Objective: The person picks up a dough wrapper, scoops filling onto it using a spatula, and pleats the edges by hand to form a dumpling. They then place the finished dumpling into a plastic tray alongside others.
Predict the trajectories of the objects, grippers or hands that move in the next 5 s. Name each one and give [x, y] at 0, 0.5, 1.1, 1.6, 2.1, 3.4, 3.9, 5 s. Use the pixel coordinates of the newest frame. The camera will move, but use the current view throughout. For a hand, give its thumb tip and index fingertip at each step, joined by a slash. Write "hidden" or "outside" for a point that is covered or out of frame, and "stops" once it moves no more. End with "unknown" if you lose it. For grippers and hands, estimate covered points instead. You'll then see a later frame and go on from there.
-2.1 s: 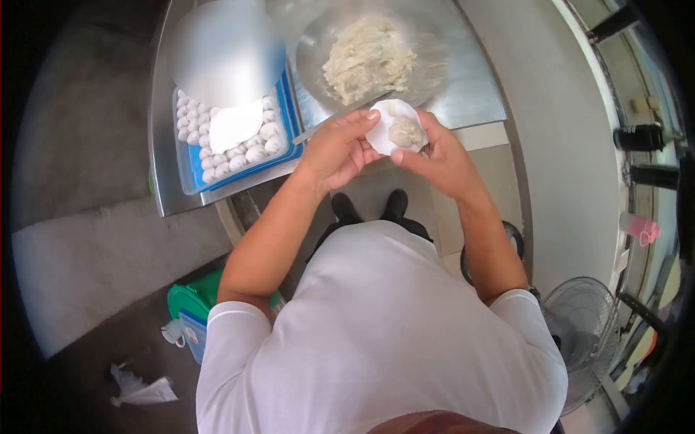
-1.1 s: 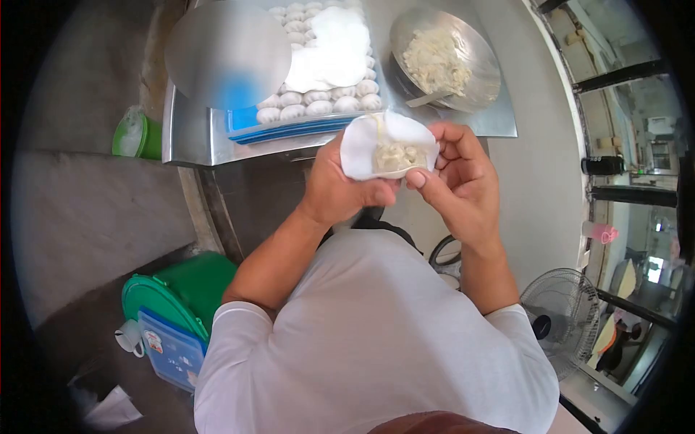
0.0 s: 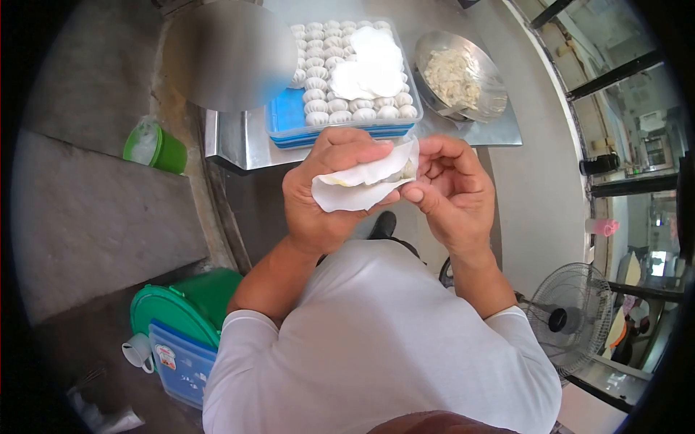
white dough wrapper dumpling: [366, 178] [368, 187] [368, 189] [367, 187] [384, 189] [440, 153] [503, 134] [435, 102]
left hand: [399, 196]/[388, 149] [404, 205]/[397, 152] [394, 208]/[389, 163] [391, 210]/[382, 164] [395, 209]/[392, 171] [436, 156]/[436, 135] [493, 130]/[495, 122] [432, 93]/[433, 84]
right hand: [409, 190]/[420, 144] [419, 183]/[418, 166] [408, 190]/[409, 177] [404, 196]/[404, 176] [409, 197]/[411, 183] [452, 153]/[450, 145] [516, 137]/[509, 127] [466, 104]/[465, 105]

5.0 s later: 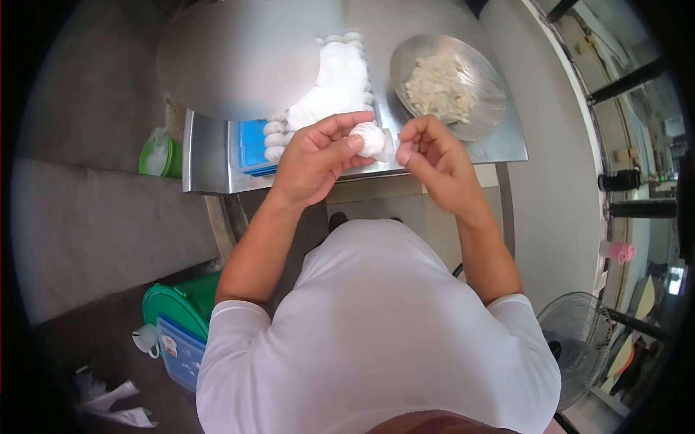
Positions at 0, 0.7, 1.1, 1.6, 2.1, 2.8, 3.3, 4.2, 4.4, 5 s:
white dough wrapper dumpling: [368, 140] [308, 126] [238, 110] [239, 113] [239, 114] hidden hidden [242, 115] stops
white dough wrapper dumpling: hidden hidden hidden hidden hidden hidden hidden [319, 100] [368, 75] [346, 90]
left hand: [359, 132]/[371, 116] [304, 131]/[302, 109] [235, 114]/[231, 94] [229, 114]/[228, 99] [239, 118]/[235, 93] [270, 107]/[264, 92] [270, 116]/[269, 107] [274, 130]/[277, 118] [275, 126]/[279, 114] [309, 91]/[320, 79]
right hand: [402, 141]/[407, 141] [318, 103]/[320, 127] [240, 91]/[256, 110] [252, 108]/[252, 100] [249, 95]/[256, 89] [328, 84]/[335, 75] [318, 111]/[324, 103] [322, 100]/[330, 93] [368, 60]/[369, 52] [371, 70]/[359, 64]

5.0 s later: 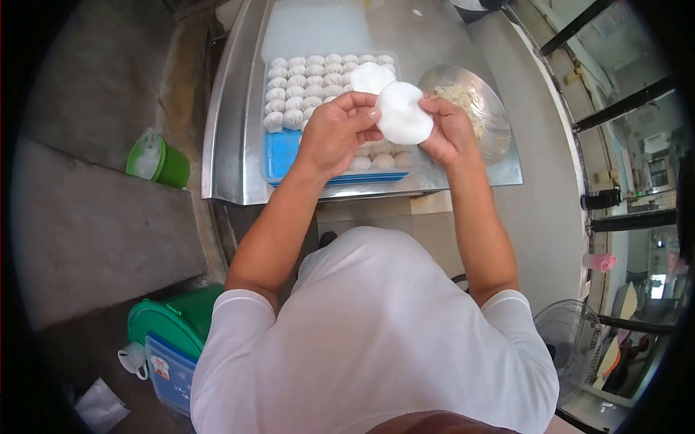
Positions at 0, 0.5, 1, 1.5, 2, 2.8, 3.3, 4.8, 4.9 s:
white dough wrapper dumpling: [403, 113] [391, 129] [392, 134] [393, 134] [399, 133] [510, 168] [502, 196] [497, 181] [499, 179]
flat metal spatula: hidden hidden hidden hidden hidden [467, 145] [471, 137] [498, 169] [503, 177]
left hand: [376, 108]/[383, 99] [387, 121]/[391, 114] [388, 128]/[395, 123] [387, 128]/[394, 123] [392, 118]/[395, 116] [457, 151]/[459, 136] [459, 136]/[462, 130] [482, 176]/[494, 168] [487, 177]/[501, 171]
right hand: [424, 98]/[411, 89] [393, 123]/[399, 122] [397, 128]/[394, 126] [400, 129]/[397, 126] [405, 119]/[399, 117] [522, 159]/[515, 153] [514, 189]/[504, 182] [513, 167]/[497, 163] [515, 166]/[498, 162]

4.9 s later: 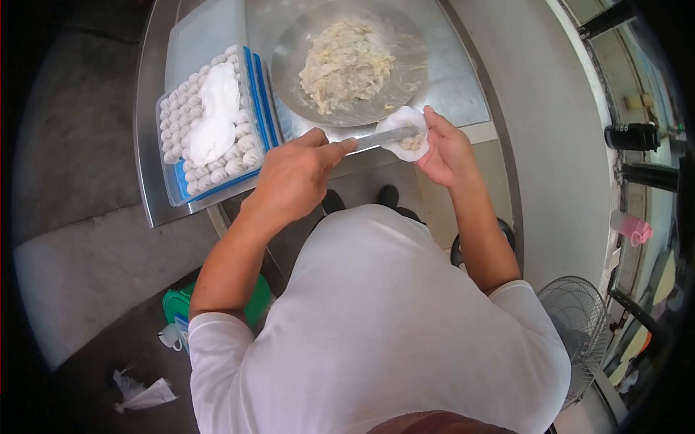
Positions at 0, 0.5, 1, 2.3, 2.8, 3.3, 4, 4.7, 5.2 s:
white dough wrapper dumpling: [404, 133] [398, 134] [382, 122] [190, 252] [171, 273] [174, 281] [189, 273] [199, 266] [216, 259]
flat metal spatula: [376, 140] [371, 139] [287, 135] stops
left hand: [323, 156]/[349, 139] [320, 155]/[346, 138] [361, 118]/[361, 107] [208, 261]/[187, 235] [180, 284]/[163, 259] [187, 291]/[169, 275] [202, 282]/[181, 264] [206, 272]/[190, 255] [214, 263]/[208, 248]
right hand: [429, 106]/[400, 108] [425, 105]/[394, 108] [409, 100]/[382, 95] [203, 260]/[196, 243] [181, 281]/[174, 271] [182, 284]/[172, 280] [201, 275]/[190, 271] [209, 273]/[198, 263] [221, 259]/[217, 244]

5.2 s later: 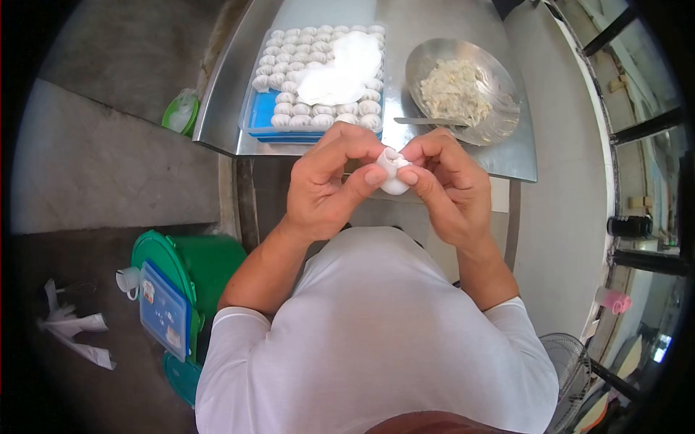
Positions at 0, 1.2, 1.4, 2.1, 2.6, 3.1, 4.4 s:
white dough wrapper dumpling: [393, 171] [264, 119] [253, 114] [262, 89] hidden hidden [275, 89]
white dough wrapper dumpling: hidden hidden hidden hidden hidden [305, 77] [483, 159]
flat metal spatula: [426, 122] [426, 122] [426, 122] [426, 122] [426, 122] hidden [451, 118]
left hand: [385, 175]/[389, 156] [249, 114]/[269, 98] [245, 115]/[257, 97] [260, 91]/[262, 75] [269, 93]/[278, 80] [283, 77]/[287, 64] [427, 124]/[435, 116]
right hand: [405, 172]/[407, 156] [270, 114]/[279, 111] [255, 105]/[270, 115] [280, 80]/[279, 77] [300, 60]/[303, 52] [323, 75]/[321, 68] [506, 150]/[490, 139]

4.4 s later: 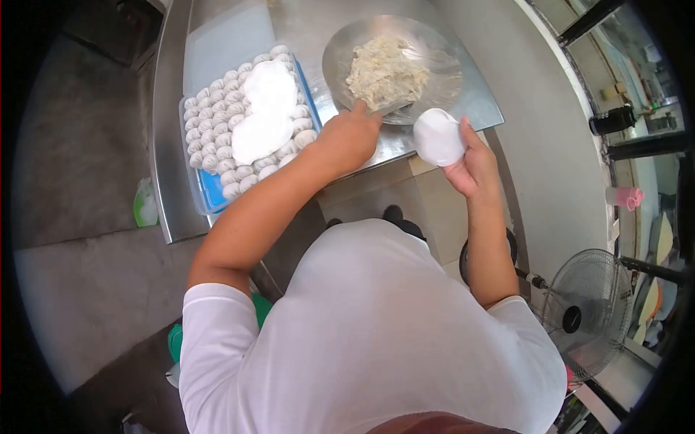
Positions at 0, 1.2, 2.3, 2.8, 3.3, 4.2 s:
white dough wrapper dumpling: [439, 137] [443, 134] [449, 137] [431, 130] [384, 161] [218, 266]
flat metal spatula: [389, 109] [396, 116] [422, 130] [367, 124] stops
left hand: [368, 128]/[373, 115] [373, 130]/[386, 115] [386, 146]/[409, 128] [416, 119]/[421, 119] [402, 174]/[386, 129] [230, 267]/[210, 233]
right hand: [459, 117]/[437, 111] [458, 109]/[438, 110] [469, 118]/[446, 120] [450, 124]/[434, 111] [418, 175]/[407, 122] [239, 260]/[236, 248]

